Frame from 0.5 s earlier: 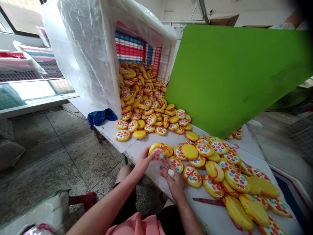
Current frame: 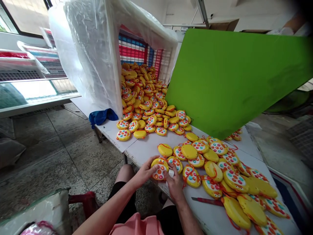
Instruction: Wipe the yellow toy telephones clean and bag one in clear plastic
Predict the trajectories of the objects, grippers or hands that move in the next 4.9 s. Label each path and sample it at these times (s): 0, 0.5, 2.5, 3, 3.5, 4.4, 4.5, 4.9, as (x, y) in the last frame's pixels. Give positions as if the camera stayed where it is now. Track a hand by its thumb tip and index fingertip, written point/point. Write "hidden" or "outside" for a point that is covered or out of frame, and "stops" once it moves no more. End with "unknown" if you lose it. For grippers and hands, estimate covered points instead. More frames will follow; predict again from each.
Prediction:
yellow toy telephone: (159, 169) (159, 169) (155, 171) (155, 164) stops
black marker: hidden hidden hidden hidden hidden (82, 190) (115, 190) (166, 181)
small white sponge: (171, 173) (170, 175) (165, 164) (168, 167) (167, 170) (149, 187) (141, 196) (166, 195)
left hand: (161, 169)/(160, 157) (159, 165)/(159, 158) (42, 207)/(41, 208) (29, 225)/outside unknown
right hand: (165, 170)/(166, 163) (165, 171)/(165, 160) (157, 163)/(160, 159) (159, 165)/(163, 158) (158, 168)/(162, 161) (140, 188)/(141, 179) (132, 199)/(133, 188) (159, 185)/(160, 182)

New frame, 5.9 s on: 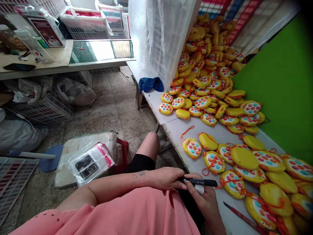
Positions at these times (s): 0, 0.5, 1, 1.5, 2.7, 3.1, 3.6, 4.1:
yellow toy telephone: (192, 148) (192, 148) (193, 150) (192, 167) (191, 167) (191, 167) (191, 167) (193, 168)
black marker: (198, 181) (302, 197) (236, 174) (231, 178) (214, 168) (214, 168) (214, 168) (221, 172)
small white sponge: (200, 189) (272, 199) (223, 179) (215, 179) (209, 171) (209, 171) (209, 171) (216, 175)
left hand: (188, 190)/(182, 184) (185, 177)/(177, 182) (201, 172)/(200, 161) (185, 176)/(191, 181) (188, 177)/(190, 181) (188, 176)/(190, 180) (187, 176)/(189, 180) (184, 175)/(189, 181)
right hand: (188, 182)/(186, 178) (288, 189)/(270, 184) (228, 167)/(224, 165) (221, 169)/(217, 168) (204, 163)/(202, 161) (204, 162)/(202, 161) (204, 162)/(201, 161) (211, 166)/(209, 164)

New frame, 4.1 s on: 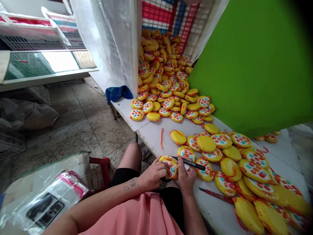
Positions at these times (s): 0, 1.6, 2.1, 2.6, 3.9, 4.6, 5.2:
yellow toy telephone: (169, 167) (187, 155) stops
yellow toy telephone: (154, 117) (154, 117) (154, 117) (153, 116) (171, 166) (174, 171) (170, 175)
black marker: (189, 163) (212, 177) (191, 157) (165, 136) stops
red craft knife: (217, 196) (217, 196) (217, 196) (217, 196) (217, 196) (214, 197) (185, 180)
small white sponge: (186, 167) (210, 183) (190, 173) (176, 165) (187, 175) (207, 201) (187, 184)
left hand: (162, 177)/(167, 181) (184, 167)/(186, 168) (176, 157)/(174, 155) (160, 127)/(158, 123) (172, 148)/(175, 156) (175, 182)/(174, 158) (172, 190)/(171, 162)
right hand: (181, 160)/(180, 159) (200, 172)/(198, 168) (182, 155)/(180, 153) (169, 161)/(172, 161) (181, 170)/(187, 157) (211, 201)/(204, 188) (180, 178)/(178, 176)

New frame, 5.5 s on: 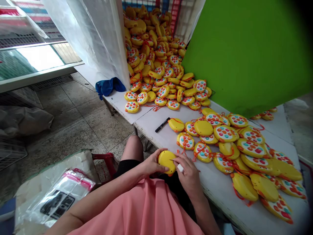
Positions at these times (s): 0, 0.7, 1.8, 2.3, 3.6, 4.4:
yellow toy telephone: (167, 161) (167, 158) (167, 160) (167, 160) (246, 122) (246, 122)
yellow toy telephone: (132, 107) (132, 107) (132, 107) (132, 107) (133, 106) (172, 143)
red craft knife: (184, 164) (186, 162) (185, 163) (186, 164) (221, 179) (221, 179)
small white sponge: (180, 168) (177, 165) (179, 165) (178, 166) (240, 145) (181, 156)
left hand: (170, 171)/(167, 150) (174, 165)/(168, 149) (173, 165)/(169, 149) (173, 165)/(168, 149) (140, 112)/(132, 101) (172, 154)/(172, 139)
right hand: (177, 163)/(172, 159) (180, 162)/(172, 157) (177, 161)/(172, 159) (176, 161)/(172, 160) (228, 138)/(244, 127) (179, 149)/(181, 139)

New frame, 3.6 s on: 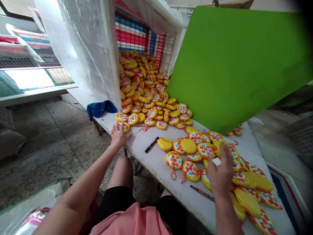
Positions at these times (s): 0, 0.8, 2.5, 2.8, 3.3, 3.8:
yellow toy telephone: (124, 127) (161, 163) (161, 179) (162, 179) (163, 183) (162, 174)
small white sponge: (217, 161) (170, 177) hidden hidden (169, 172) (183, 177)
left hand: (131, 133)/(124, 123) (161, 175)/(161, 159) (165, 180)/(162, 170) (168, 188)/(164, 174) (168, 192)/(164, 177) (166, 183)/(160, 163)
right hand: (207, 155)/(217, 145) (168, 170)/(170, 159) unknown

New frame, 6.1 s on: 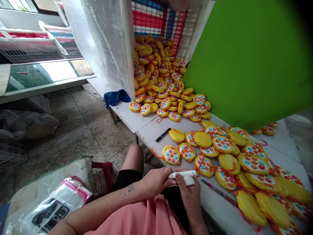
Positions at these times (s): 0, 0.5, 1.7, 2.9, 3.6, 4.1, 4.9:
yellow toy telephone: (171, 155) (171, 155) (176, 165) (176, 165) (202, 153) hidden hidden
white marker: (183, 174) (214, 179) (197, 160) (197, 161) (229, 158) (225, 159) (190, 161)
small white sponge: (189, 181) (223, 186) (196, 165) (196, 165) (226, 162) (227, 167) (193, 168)
right hand: (178, 174)/(177, 171) (207, 175)/(204, 177) (187, 156)/(186, 156) (187, 157)/(187, 156) (213, 152)/(219, 148) (218, 156)/(212, 153) (184, 161)/(182, 160)

